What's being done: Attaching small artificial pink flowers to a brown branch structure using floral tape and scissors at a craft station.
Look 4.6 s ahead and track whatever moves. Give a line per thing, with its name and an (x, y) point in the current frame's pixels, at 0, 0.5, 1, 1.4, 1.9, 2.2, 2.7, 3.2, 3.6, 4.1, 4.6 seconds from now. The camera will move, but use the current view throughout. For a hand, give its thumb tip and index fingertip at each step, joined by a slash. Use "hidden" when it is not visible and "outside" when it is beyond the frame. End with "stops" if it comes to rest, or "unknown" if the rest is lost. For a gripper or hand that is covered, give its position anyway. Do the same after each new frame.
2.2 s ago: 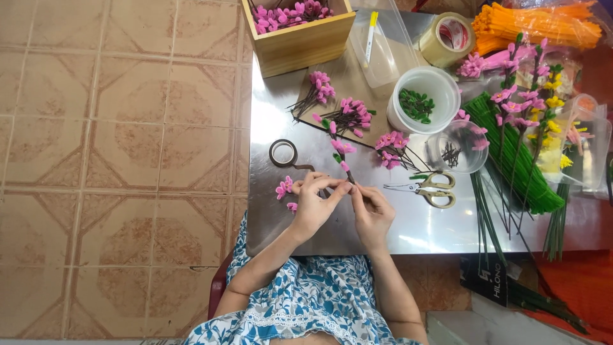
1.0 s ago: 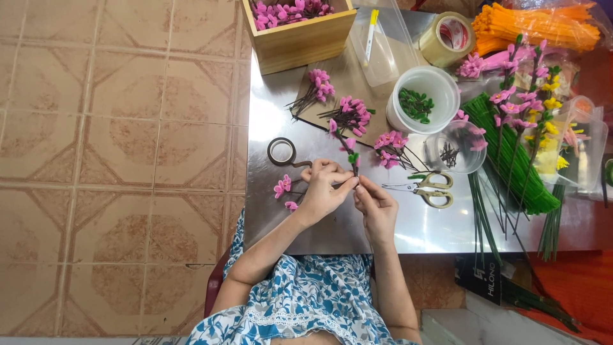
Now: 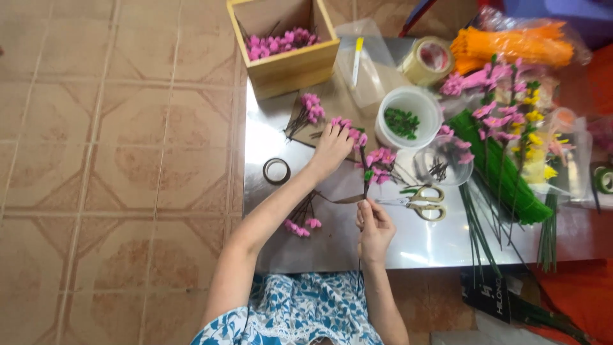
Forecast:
brown branch with pink flowers: (367, 180) (368, 177) (365, 171) (350, 178) (344, 178) (349, 178) (340, 179) (334, 182) (332, 176) (324, 162) (331, 161)
pink bud on wire stem: hidden hidden (327, 155) (347, 190) (341, 187) (345, 186) (338, 188) hidden hidden hidden hidden
left hand: (352, 139)/(349, 142) (353, 139)/(350, 135) (330, 162)/(327, 158) (348, 197)/(345, 194) (350, 194)/(340, 193) (353, 198)/(346, 189) (344, 197)/(343, 193) (340, 193)/(343, 198) (338, 191)/(338, 190) (335, 183)/(334, 183) (340, 185)/(334, 182)
right hand: (366, 202)/(366, 196) (368, 200)/(368, 193) (366, 193)/(365, 187) (351, 204)/(350, 195) (342, 204)/(346, 195) (350, 204)/(349, 197) (348, 202)/(349, 196) (337, 208)/(338, 202) (341, 197)/(343, 194) (340, 186)/(337, 183) (343, 189)/(342, 187)

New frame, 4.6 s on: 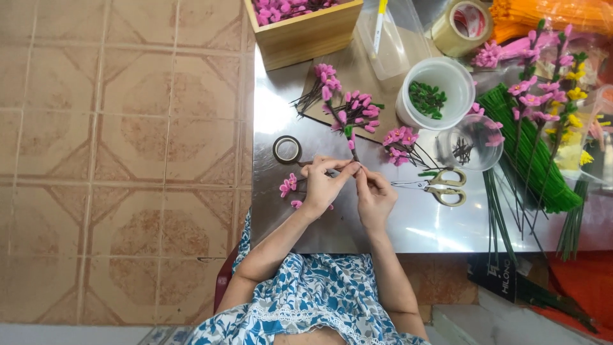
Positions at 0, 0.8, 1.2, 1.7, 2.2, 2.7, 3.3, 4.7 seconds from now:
brown branch with pink flowers: (350, 138) (362, 149) (363, 144) (339, 148) (355, 148) (380, 152) (387, 152) (369, 163)
left hand: (358, 165)/(351, 162) (362, 174)/(359, 172) (358, 178)/(351, 173) (353, 169)/(350, 162) (359, 175)/(362, 172) (348, 158)/(355, 154) (359, 117)/(362, 110) (365, 188)/(358, 183)
right hand: (361, 168)/(359, 167) (354, 165)/(354, 169) (356, 166)/(359, 167) (355, 167)/(356, 162) (360, 181)/(358, 175) (375, 182)/(374, 179) (382, 183)/(380, 180) (367, 196)/(368, 188)

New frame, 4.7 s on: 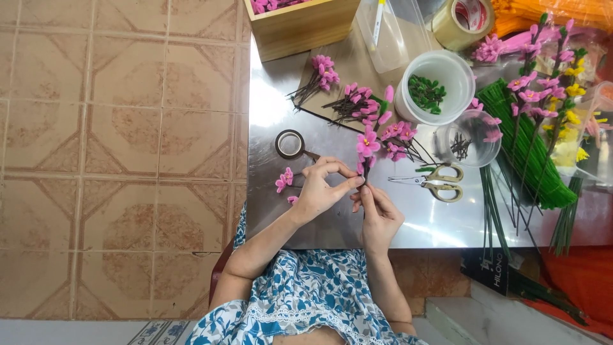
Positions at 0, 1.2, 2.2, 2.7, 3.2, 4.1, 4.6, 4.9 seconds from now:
brown branch with pink flowers: (368, 156) (351, 148) (336, 140) (343, 140) (342, 141) (351, 143) stops
pink bud on wire stem: (360, 170) (350, 161) (345, 149) (349, 151) (345, 151) hidden hidden hidden
left hand: (364, 182)/(357, 176) (354, 172)/(347, 171) (352, 163)/(345, 168) (353, 168)/(352, 165) (355, 164)/(347, 171) (355, 168)/(354, 168) (356, 173)/(351, 176) (343, 178)/(337, 181)
right hand: (366, 189)/(366, 182) (359, 176)/(359, 174) (354, 169)/(352, 166) (355, 173)/(356, 170) (352, 172)/(353, 167) (350, 178)/(359, 170) (360, 173)/(363, 168) (357, 174)/(359, 169)

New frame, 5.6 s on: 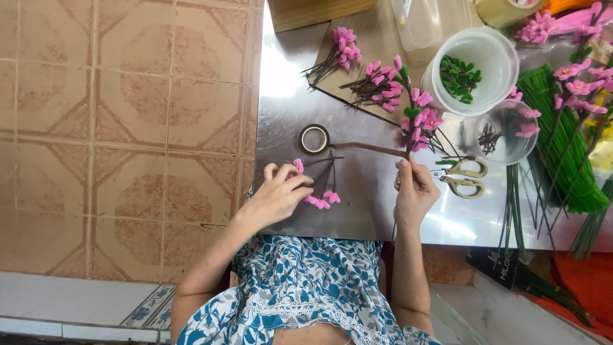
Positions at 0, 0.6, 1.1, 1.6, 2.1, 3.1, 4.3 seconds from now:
brown branch with pink flowers: (412, 127) (403, 117) (387, 124) (373, 133) (376, 131) (377, 127) (350, 120)
open pink blossom on wire stem: (298, 168) (316, 158) (336, 147) (351, 149) (371, 152) (371, 143) (347, 131)
left hand: (304, 194)/(307, 194) (343, 187)/(341, 190) (352, 169)/(350, 157) (367, 162)/(366, 155) (378, 165)/(374, 158) (371, 160)/(369, 155) (359, 149)/(360, 142)
right hand: (405, 161)/(408, 155) (399, 153)/(401, 145) (385, 161)/(387, 153) (374, 166)/(377, 157) (378, 167)/(379, 157) (378, 161)/(375, 156) (364, 156)/(366, 145)

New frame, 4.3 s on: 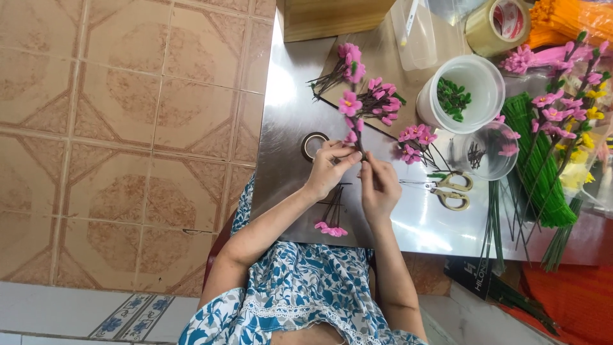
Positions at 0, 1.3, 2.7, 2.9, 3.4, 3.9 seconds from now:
brown branch with pink flowers: (355, 127) (359, 119) (376, 129) (376, 129) (363, 133) (366, 132)
open pink blossom on wire stem: (351, 137) (362, 133) (373, 145) (369, 145) (367, 142) (368, 139)
left hand: (361, 155)/(362, 148) (365, 156)/(361, 153) (375, 172)/(369, 161) (372, 170)/(366, 161) (370, 170)/(373, 164) (372, 167)/(368, 169)
right hand: (367, 162)/(370, 151) (372, 152)/(372, 153) (368, 157)/(371, 157) (365, 153)/(373, 156) (369, 175)/(368, 171) (369, 174)/(370, 168)

